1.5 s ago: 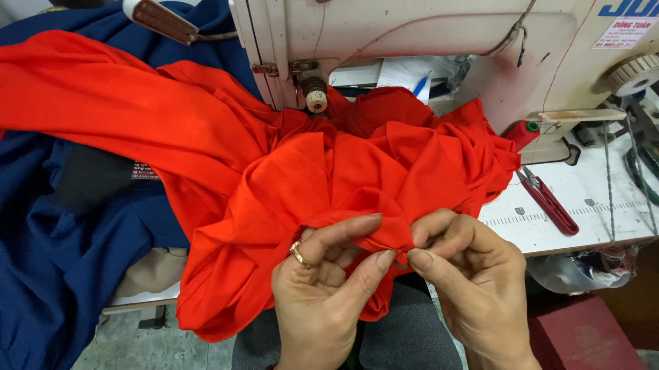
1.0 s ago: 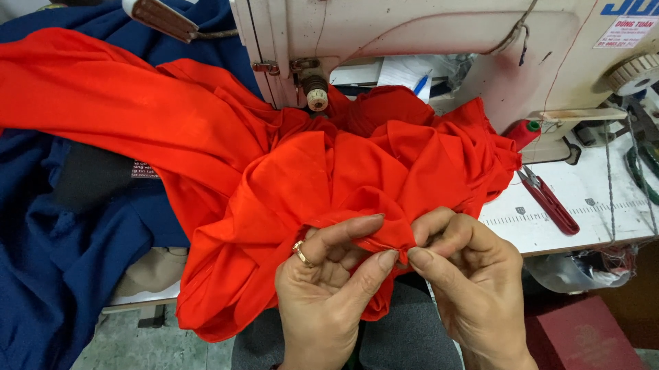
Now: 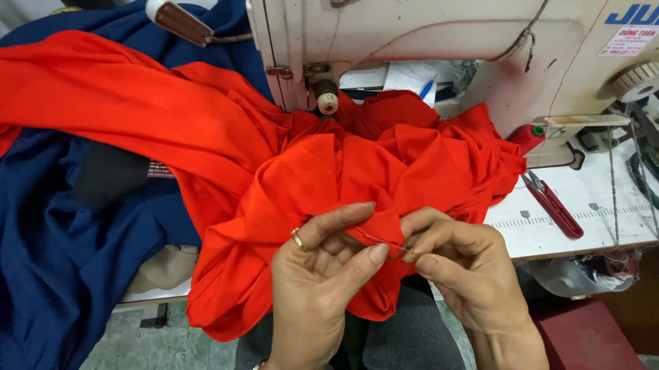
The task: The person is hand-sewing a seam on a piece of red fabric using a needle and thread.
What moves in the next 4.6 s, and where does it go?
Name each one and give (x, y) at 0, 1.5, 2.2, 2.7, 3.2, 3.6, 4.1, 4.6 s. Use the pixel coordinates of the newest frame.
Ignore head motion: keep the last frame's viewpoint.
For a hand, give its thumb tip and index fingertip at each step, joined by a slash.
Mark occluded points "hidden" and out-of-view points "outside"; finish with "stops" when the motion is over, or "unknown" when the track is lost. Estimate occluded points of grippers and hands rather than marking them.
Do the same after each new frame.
red fabric garment: (324, 177) (301, 154) (308, 164) (308, 164) (305, 165) (304, 165) (316, 169) (318, 171)
left hand: (385, 254)/(371, 209) (361, 232)/(333, 174) (358, 239)/(342, 186) (362, 237)/(350, 187) (360, 236)/(346, 184) (358, 236)/(345, 181) (329, 233)/(293, 187) (307, 243)/(304, 197)
right hand: (416, 261)/(414, 259) (335, 150)/(346, 166) (342, 113)/(353, 122) (348, 128)/(356, 134) (365, 204)/(390, 220) (366, 211)/(387, 222) (398, 270)/(382, 294) (433, 210)/(432, 246)

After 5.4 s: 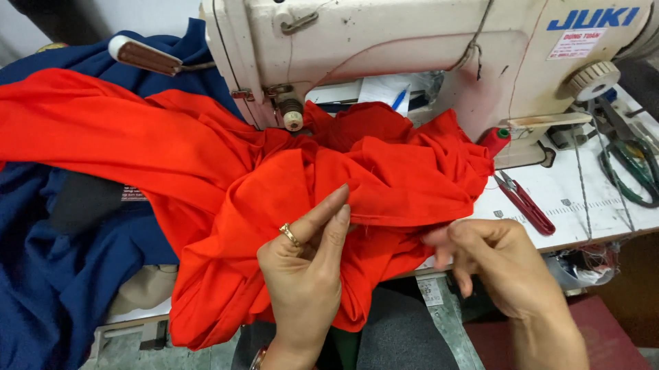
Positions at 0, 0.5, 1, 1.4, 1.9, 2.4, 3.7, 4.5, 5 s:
sewing needle with red thread: hidden hidden hidden (384, 240) (373, 240) (371, 237) (370, 243) stops
left hand: (347, 216)/(341, 189) (362, 229)/(359, 196) (353, 229)/(348, 197) (360, 238)/(338, 195) (361, 241)/(337, 194) (358, 240)/(333, 193) (358, 245)/(331, 195) (359, 245)/(332, 197) (362, 245)/(337, 196)
right hand: (450, 226)/(436, 256) (408, 241)/(395, 228) (413, 221)/(406, 225) (395, 251)/(394, 245) (388, 253)/(379, 243) (387, 251)/(377, 241) (386, 256)/(376, 245) stops

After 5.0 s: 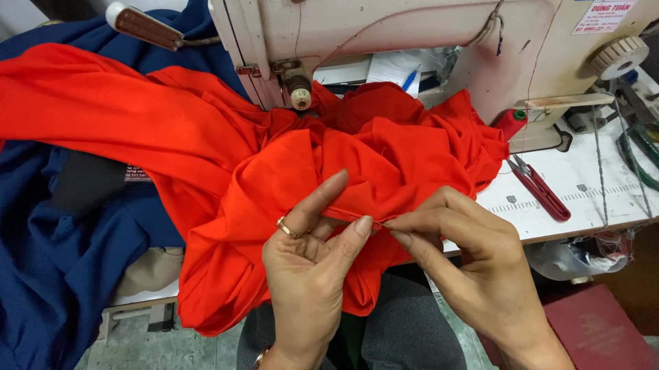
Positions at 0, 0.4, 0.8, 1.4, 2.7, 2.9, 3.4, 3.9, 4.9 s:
left hand: (370, 224)/(344, 174) (371, 224)/(347, 174) (379, 224)/(355, 171) (377, 215)/(353, 155) (384, 226)/(364, 156) (385, 229)/(370, 158) (379, 224)/(358, 153) (377, 225)/(354, 156) (376, 225)/(349, 161)
right hand: (396, 237)/(388, 227) (393, 236)/(390, 228) (391, 237)/(407, 228) (399, 214)/(396, 205) (401, 220)/(391, 205) (400, 220)/(387, 206) (403, 228)/(389, 212) (385, 259)/(388, 206) (384, 212)/(387, 213)

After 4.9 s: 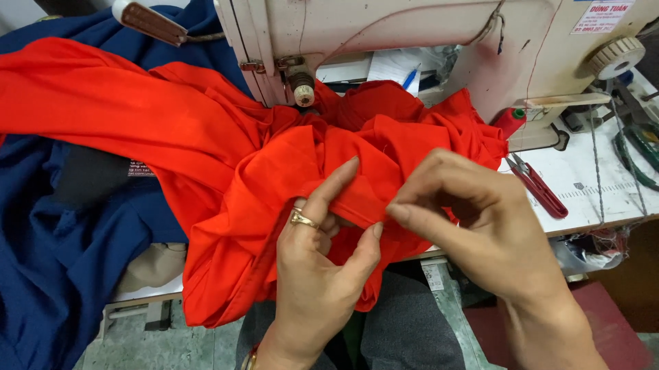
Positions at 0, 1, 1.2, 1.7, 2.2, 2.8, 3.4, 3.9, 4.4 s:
left hand: (381, 226)/(355, 162) (374, 221)/(340, 158) (374, 219)/(341, 156) (378, 218)/(342, 154) (375, 219)/(340, 156) (373, 219)/(340, 159) (368, 216)/(338, 159) stops
right hand: (390, 213)/(393, 214) (468, 170)/(468, 172) (479, 168)/(478, 170) (475, 164)/(476, 166) (471, 166)/(472, 169) (479, 166)/(481, 166) (411, 214)/(415, 221) (393, 236)/(395, 237) (393, 234)/(395, 235)

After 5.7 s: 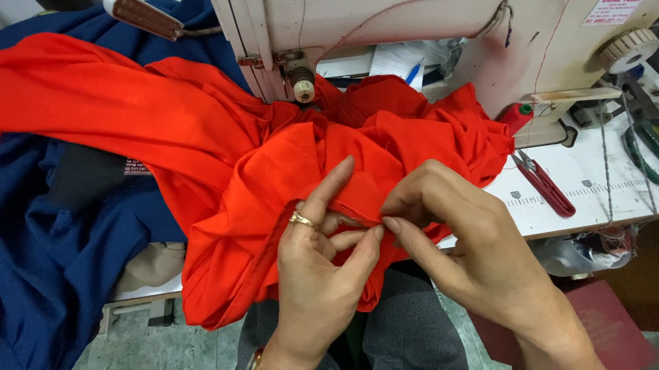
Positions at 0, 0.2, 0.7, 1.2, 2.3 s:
left hand: (382, 229)/(348, 159) (376, 231)/(352, 164) (375, 224)/(354, 161) (368, 213)/(371, 194) (322, 180)/(333, 170)
right hand: (386, 222)/(391, 221) (374, 226)/(377, 219) (410, 163)/(408, 169) (431, 145)/(433, 149) (398, 210)/(400, 214)

